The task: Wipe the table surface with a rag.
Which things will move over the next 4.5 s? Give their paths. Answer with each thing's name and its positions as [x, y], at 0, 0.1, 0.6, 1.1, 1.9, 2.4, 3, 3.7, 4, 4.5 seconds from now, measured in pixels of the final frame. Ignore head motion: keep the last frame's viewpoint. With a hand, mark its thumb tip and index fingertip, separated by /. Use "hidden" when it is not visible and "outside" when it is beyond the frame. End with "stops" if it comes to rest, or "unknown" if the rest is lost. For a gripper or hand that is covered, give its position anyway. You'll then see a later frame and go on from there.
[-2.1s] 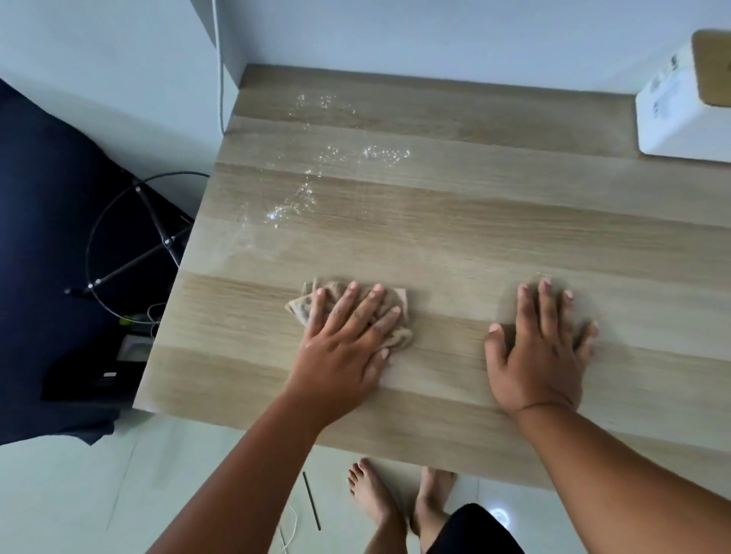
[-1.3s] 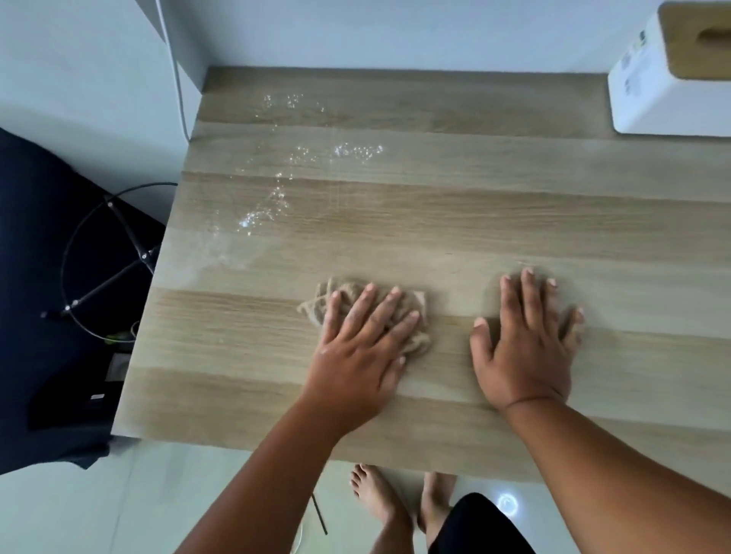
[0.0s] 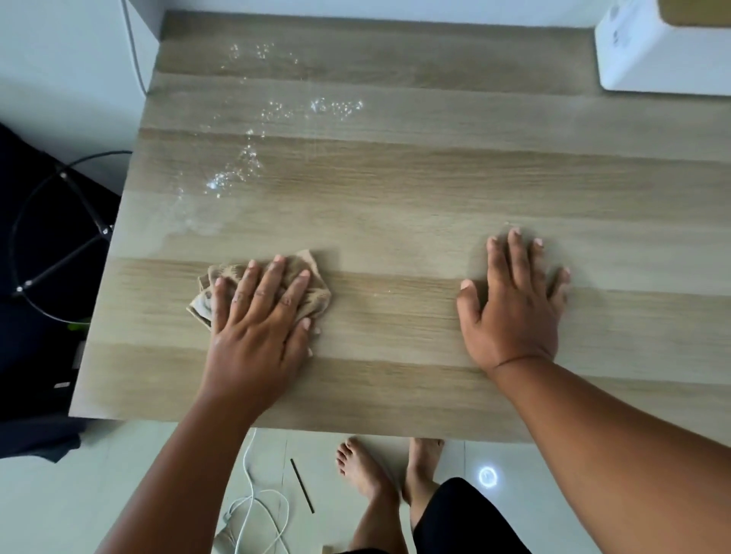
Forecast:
beige rag: [260, 294] [258, 281] [342, 170] [360, 160] [229, 302] [150, 289] [169, 199] [199, 243] [211, 161] [183, 234]
left hand: [304, 321]/[298, 278] [306, 297]/[294, 254] [391, 184]/[376, 146] [403, 187]/[396, 149] [281, 330]/[267, 286] [215, 287]/[170, 247] [214, 204]/[202, 170] [250, 248]/[231, 208] [257, 154]/[232, 121] [225, 253]/[213, 212]
right hand: [470, 284]/[500, 240] [470, 284]/[500, 239] [471, 288]/[503, 240] [471, 288]/[501, 242] [434, 238]/[440, 213] [390, 215]/[424, 185] stops

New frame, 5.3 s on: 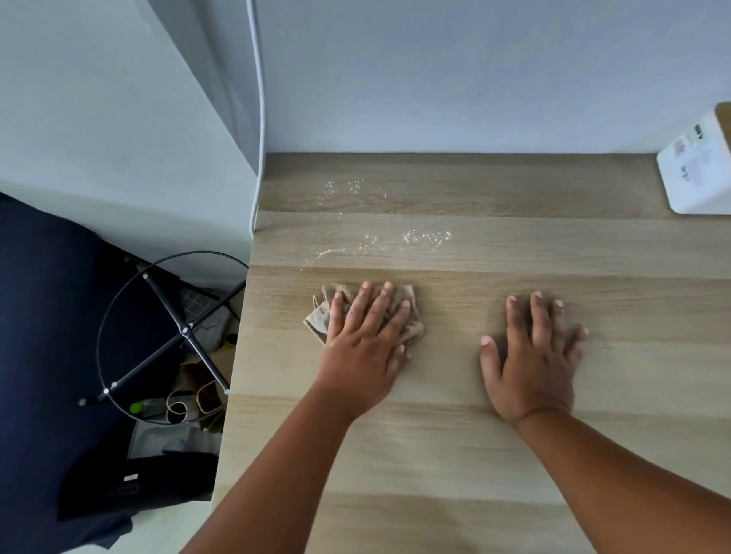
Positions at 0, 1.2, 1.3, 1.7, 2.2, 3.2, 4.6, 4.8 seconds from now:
beige rag: [364, 315] [300, 291] [300, 281] [349, 276] [353, 333] [370, 370] [488, 355] [490, 347]
left hand: [397, 347]/[402, 306] [337, 316]/[328, 274] [342, 290]/[327, 254] [380, 304]/[388, 271] [391, 356]/[390, 316] [416, 395]/[406, 352] [404, 348]/[387, 306] [364, 335]/[329, 296]
right hand: [490, 342]/[517, 304] [490, 342]/[517, 304] [489, 341]/[515, 303] [492, 340]/[517, 302] [490, 341]/[517, 303] [489, 342]/[513, 303] [497, 358]/[504, 322] [456, 376]/[480, 328]

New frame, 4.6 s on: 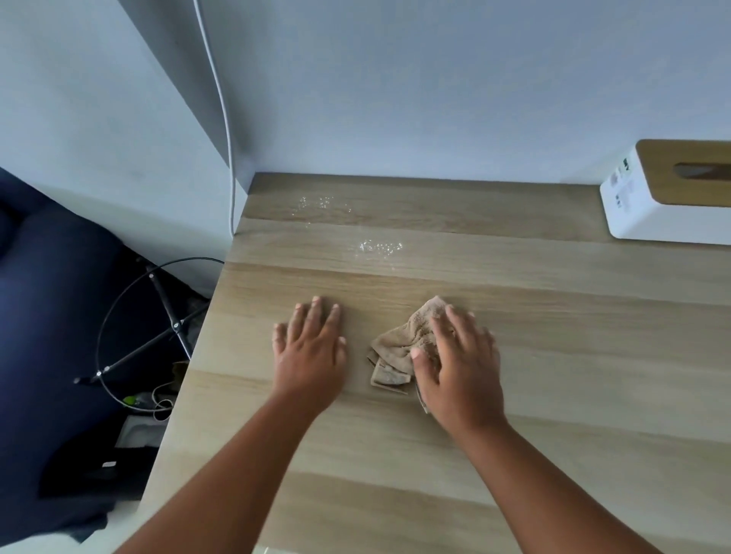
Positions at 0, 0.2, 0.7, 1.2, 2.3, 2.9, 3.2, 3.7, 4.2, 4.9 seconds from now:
beige rag: [416, 350] [422, 345] [443, 278] [398, 295] [419, 249] [399, 299] [394, 235] [336, 256] [305, 207] [282, 212]
left hand: [341, 338]/[334, 302] [309, 325]/[286, 291] [306, 312]/[276, 278] [306, 313]/[275, 278] [293, 314]/[277, 278] stops
right hand: [419, 350]/[436, 322] [386, 368]/[418, 329] [419, 283]/[430, 251] [381, 314]/[375, 278] [401, 255]/[421, 230] [375, 312]/[388, 278] [363, 241]/[408, 212] [316, 264]/[323, 233] [284, 213]/[306, 189] [258, 219]/[281, 192]

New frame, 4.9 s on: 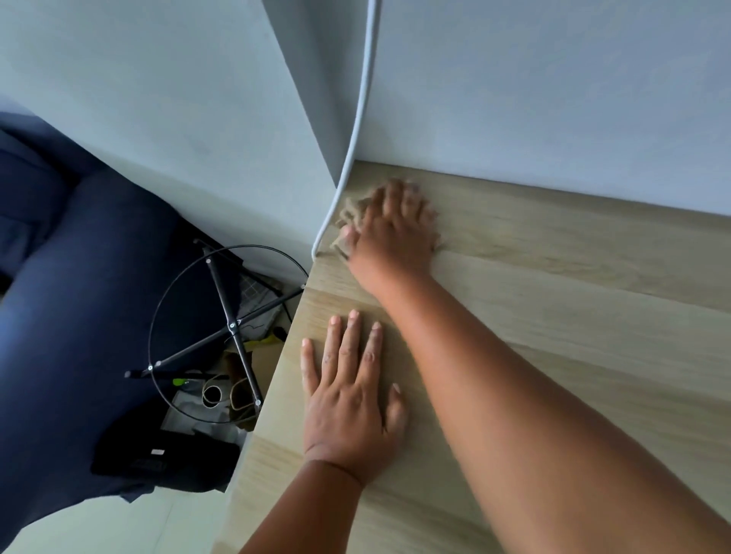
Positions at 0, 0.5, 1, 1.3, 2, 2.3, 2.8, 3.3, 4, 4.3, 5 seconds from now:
beige rag: [384, 224] [398, 220] [504, 278] [597, 255] [648, 371] [505, 485] outside [632, 548] [524, 478] outside outside
left hand: [393, 390]/[374, 328] [392, 389]/[374, 326] [391, 387]/[372, 327] [392, 388]/[372, 327] [392, 385]/[372, 322] [392, 386]/[372, 324] [390, 385]/[371, 323] [391, 386]/[373, 324] [393, 388]/[373, 325] [403, 393]/[373, 328] outside/[421, 503]
right hand: [351, 231]/[384, 193] [369, 225]/[390, 184] [482, 295]/[491, 252] [559, 260]/[591, 226] [604, 378]/[634, 327] [476, 503]/[483, 431] outside [589, 551]/[603, 481] [484, 486]/[514, 424] outside outside

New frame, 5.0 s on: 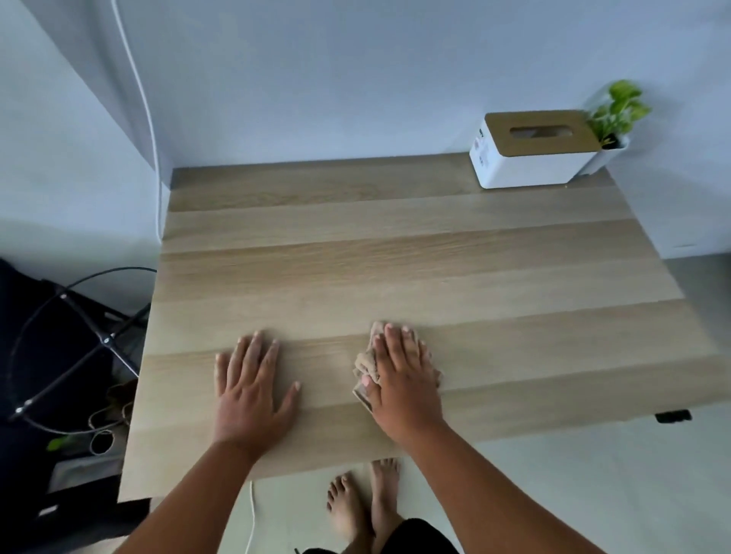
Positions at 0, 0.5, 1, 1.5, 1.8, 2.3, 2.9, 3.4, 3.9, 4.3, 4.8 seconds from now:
beige rag: [392, 366] [498, 385] [534, 335] [653, 367] [669, 323] [670, 356] [600, 264] [666, 329] [635, 320] [692, 359] [699, 359]
left hand: [294, 384]/[273, 346] [338, 403]/[316, 360] [475, 361]/[448, 323] [549, 336]/[517, 300] [547, 336]/[517, 297] [545, 334]/[516, 295] [540, 336]/[515, 294] [539, 336]/[514, 295] [537, 336]/[512, 295] [541, 334]/[513, 295] [546, 334]/[516, 297]
right hand: [369, 378]/[379, 337] [478, 398]/[477, 363] [515, 349]/[510, 314] [633, 380]/[623, 344] [645, 327]/[647, 302] [647, 369]/[643, 333] [575, 272]/[578, 249] [644, 336]/[643, 306] [607, 332]/[607, 300] [670, 370]/[667, 339] [676, 367]/[668, 336]

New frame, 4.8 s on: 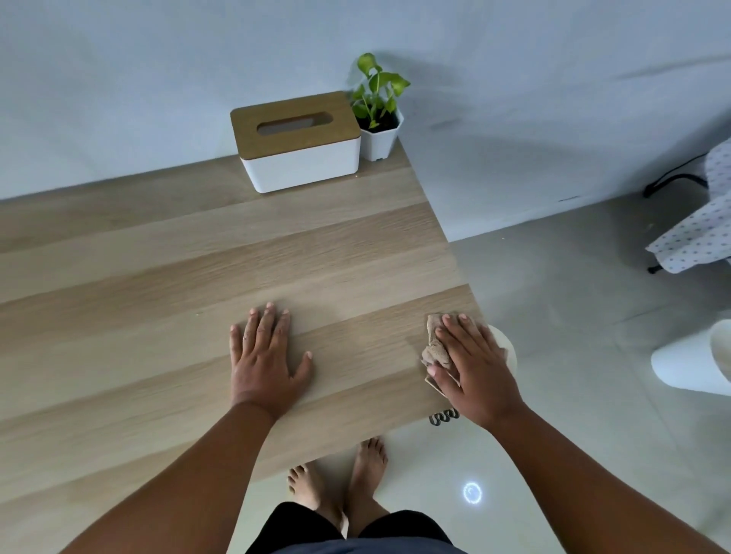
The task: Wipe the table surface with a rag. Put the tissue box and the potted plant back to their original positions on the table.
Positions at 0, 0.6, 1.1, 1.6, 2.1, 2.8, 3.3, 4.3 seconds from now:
white tissue box with wooden lid: [297, 140] [297, 140] [297, 140] [297, 140] [297, 140] [298, 139] [273, 132] [133, 170]
left hand: [306, 354]/[283, 314] [283, 340]/[279, 341] [238, 245]/[230, 243] [228, 161]/[217, 162] [259, 150]/[227, 138] [267, 157]/[236, 135] [240, 157]/[206, 132] [71, 201]/[36, 171]
right hand: [434, 366]/[440, 330] [378, 319]/[402, 283] [341, 234]/[367, 209] [346, 147]/[368, 136] [344, 143]/[365, 129] [337, 144]/[359, 131] [320, 141]/[342, 126] [179, 181]/[210, 161]

